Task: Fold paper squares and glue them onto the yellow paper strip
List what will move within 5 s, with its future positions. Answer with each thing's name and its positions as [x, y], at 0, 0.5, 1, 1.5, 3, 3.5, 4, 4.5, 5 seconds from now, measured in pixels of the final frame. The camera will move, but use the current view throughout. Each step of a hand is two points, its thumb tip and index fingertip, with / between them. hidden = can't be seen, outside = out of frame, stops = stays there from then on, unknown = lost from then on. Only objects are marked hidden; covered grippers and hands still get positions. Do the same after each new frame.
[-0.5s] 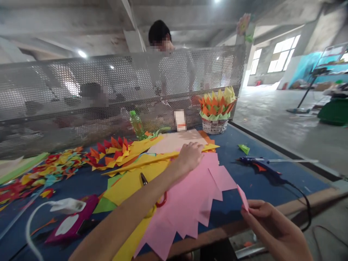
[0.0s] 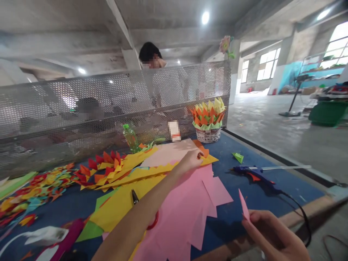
folded pink paper piece: [242, 210] [248, 205] [257, 199] [262, 194] [241, 175] [236, 175] [239, 177] [241, 179] [233, 183]
long yellow zigzag paper strip: [158, 172] [163, 176] [167, 181] [170, 194] [165, 191] [165, 191] [165, 190] [167, 191] [166, 194]
left hand: [207, 159]/[205, 154] [216, 170]/[213, 163] [218, 181]/[215, 175] [212, 191]/[218, 191] [213, 192]/[222, 189] [214, 192]/[222, 189] [214, 191]/[224, 188] [214, 189]/[221, 186] [228, 205]/[224, 200]

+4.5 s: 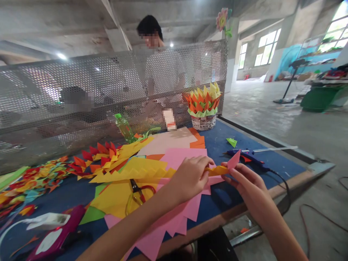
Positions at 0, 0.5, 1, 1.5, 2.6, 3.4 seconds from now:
folded pink paper piece: [233, 161] [225, 164] [217, 163] [215, 175] [214, 163] [212, 166]
long yellow zigzag paper strip: [162, 174] [161, 174] [151, 176] [149, 170] [159, 172] [162, 172]
left hand: [208, 171]/[214, 168] [220, 182]/[216, 179] [203, 174]/[228, 169] [210, 169]/[211, 171] [222, 169]/[210, 142] [213, 169]/[214, 153]
right hand: [232, 169]/[226, 165] [225, 178]/[226, 173] [221, 189]/[221, 180] [221, 182]/[218, 172] [223, 180]/[225, 172] [222, 182]/[225, 175]

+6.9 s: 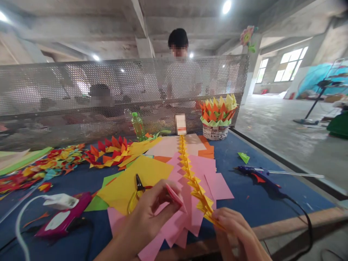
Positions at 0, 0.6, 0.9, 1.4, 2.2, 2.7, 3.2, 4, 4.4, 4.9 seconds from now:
folded pink paper piece: [175, 196] [239, 181] [255, 179] [207, 213] [197, 219] [220, 205] [228, 198] [238, 189] [248, 191] [240, 191]
long yellow zigzag paper strip: [191, 178] [195, 163] [206, 164] [202, 169] [196, 178] [208, 179] [208, 167] [174, 174] [188, 197] [184, 193]
left hand: [179, 201]/[178, 195] [246, 194]/[241, 182] [258, 186]/[256, 178] [198, 202]/[198, 201] [202, 215]/[199, 210] [194, 188]/[217, 176] [202, 161]/[212, 158] [225, 196]/[226, 170] [252, 196]/[249, 180] [242, 193]/[244, 186]
right hand: [219, 225]/[218, 222] [251, 205]/[249, 192] [257, 207]/[260, 193] unknown

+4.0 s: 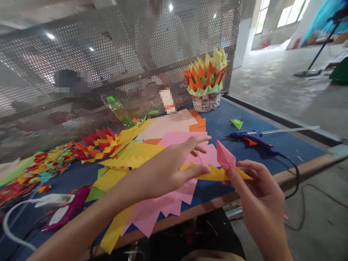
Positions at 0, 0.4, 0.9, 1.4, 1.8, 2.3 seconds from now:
folded pink paper piece: [226, 158] [236, 158] [230, 158] [227, 163] [224, 159] [225, 159]
long yellow zigzag paper strip: [158, 156] [174, 175] [173, 171] [165, 164] [172, 165] [175, 165]
left hand: [208, 169]/[211, 141] [240, 162]/[238, 146] [232, 160]/[234, 153] [222, 156]/[233, 153] [222, 180]/[232, 171] [218, 178]/[231, 172]
right hand: [231, 174]/[237, 165] [236, 171]/[242, 167] [236, 183]/[233, 173] [235, 186]/[230, 172] [248, 191]/[238, 173] [262, 181]/[256, 162]

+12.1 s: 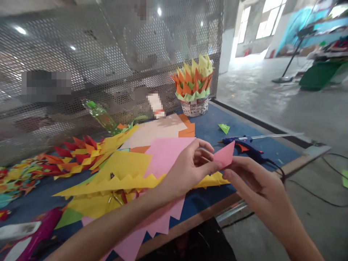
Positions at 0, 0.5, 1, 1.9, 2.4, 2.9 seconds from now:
folded pink paper piece: [224, 156] [228, 171] [230, 162] [215, 151] [224, 164] [219, 164]
left hand: [228, 167]/[212, 155] [232, 184]/[217, 176] [232, 173]/[223, 169] [232, 166]/[217, 160] [225, 170]/[224, 165] [221, 166]/[218, 166]
right hand: [227, 174]/[223, 163] [234, 185]/[226, 176] [233, 175]/[229, 169] [228, 165]/[225, 156] [228, 171]/[226, 165] [223, 169]/[218, 159]

